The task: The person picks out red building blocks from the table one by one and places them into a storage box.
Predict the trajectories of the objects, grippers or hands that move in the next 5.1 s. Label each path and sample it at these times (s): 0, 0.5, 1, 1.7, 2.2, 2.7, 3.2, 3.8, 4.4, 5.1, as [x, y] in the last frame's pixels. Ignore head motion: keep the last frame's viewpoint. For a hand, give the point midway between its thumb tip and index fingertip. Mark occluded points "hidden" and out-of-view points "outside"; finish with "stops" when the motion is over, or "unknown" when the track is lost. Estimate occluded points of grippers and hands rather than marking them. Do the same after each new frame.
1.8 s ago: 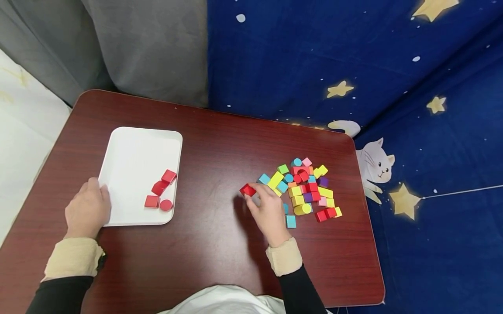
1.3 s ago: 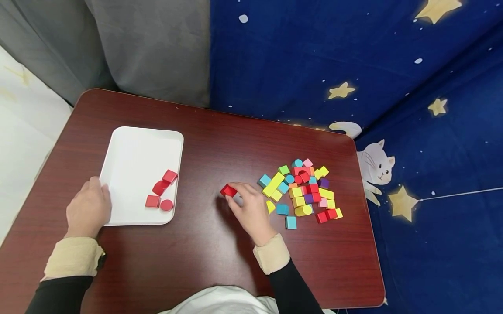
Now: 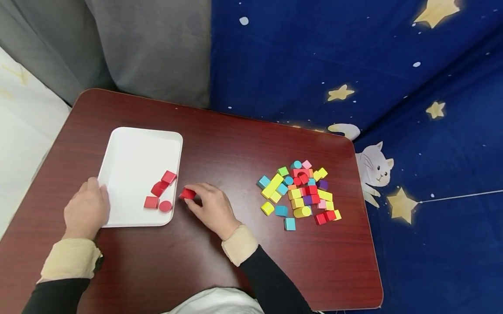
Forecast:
red block: [188, 194] [173, 195] [164, 195] [162, 195] [165, 195] [165, 195] [163, 196] [162, 196] [162, 197] [166, 195]
right hand: [180, 194] [166, 195] [157, 195] [154, 195] [158, 194] [160, 196] [160, 197] [160, 196] [159, 198] [164, 201]

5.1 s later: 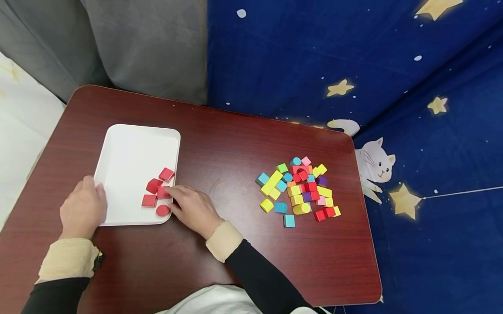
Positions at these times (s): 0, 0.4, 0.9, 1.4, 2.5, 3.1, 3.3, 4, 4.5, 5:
right hand: [162, 199] [176, 206] [200, 215] [216, 223] [271, 241] [294, 238] [301, 233] [313, 220] stops

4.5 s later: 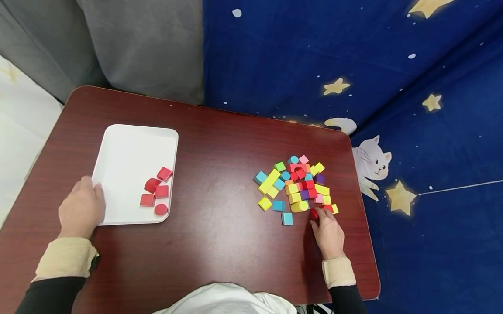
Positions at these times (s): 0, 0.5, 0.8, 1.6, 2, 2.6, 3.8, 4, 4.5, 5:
red block: [314, 215] [313, 217] [313, 219] [310, 223] [295, 226] [278, 226] [228, 211] [218, 210] [203, 209] [184, 223]
right hand: [310, 215] [308, 215] [308, 218] [304, 224] [288, 227] [269, 227] [219, 214] [209, 212] [195, 210] [175, 223]

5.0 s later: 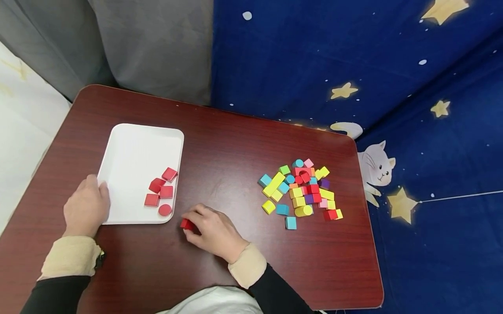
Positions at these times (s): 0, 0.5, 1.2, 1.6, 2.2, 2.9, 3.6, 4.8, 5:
red block: [188, 225] [176, 216] [167, 207] [164, 205] [162, 203] [159, 199] [158, 200] hidden hidden
right hand: [179, 224] [167, 215] [159, 207] [157, 207] [156, 204] [156, 201] stops

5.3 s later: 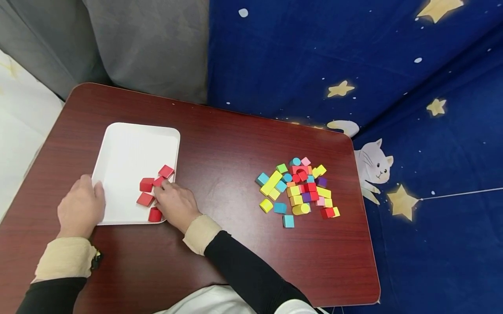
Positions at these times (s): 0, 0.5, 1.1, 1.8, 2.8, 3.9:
right hand: [153, 199] [156, 200] [155, 205] [180, 217] [224, 230] [293, 231]

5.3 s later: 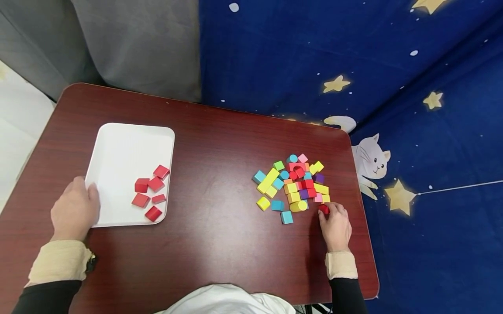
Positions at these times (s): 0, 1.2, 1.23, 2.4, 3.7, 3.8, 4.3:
red block: [324, 209] [316, 220] [314, 222] [246, 226] [178, 215] [172, 215] [145, 226]
right hand: [319, 209] [308, 218] [307, 219] [235, 225] [167, 215] [162, 216] [138, 225]

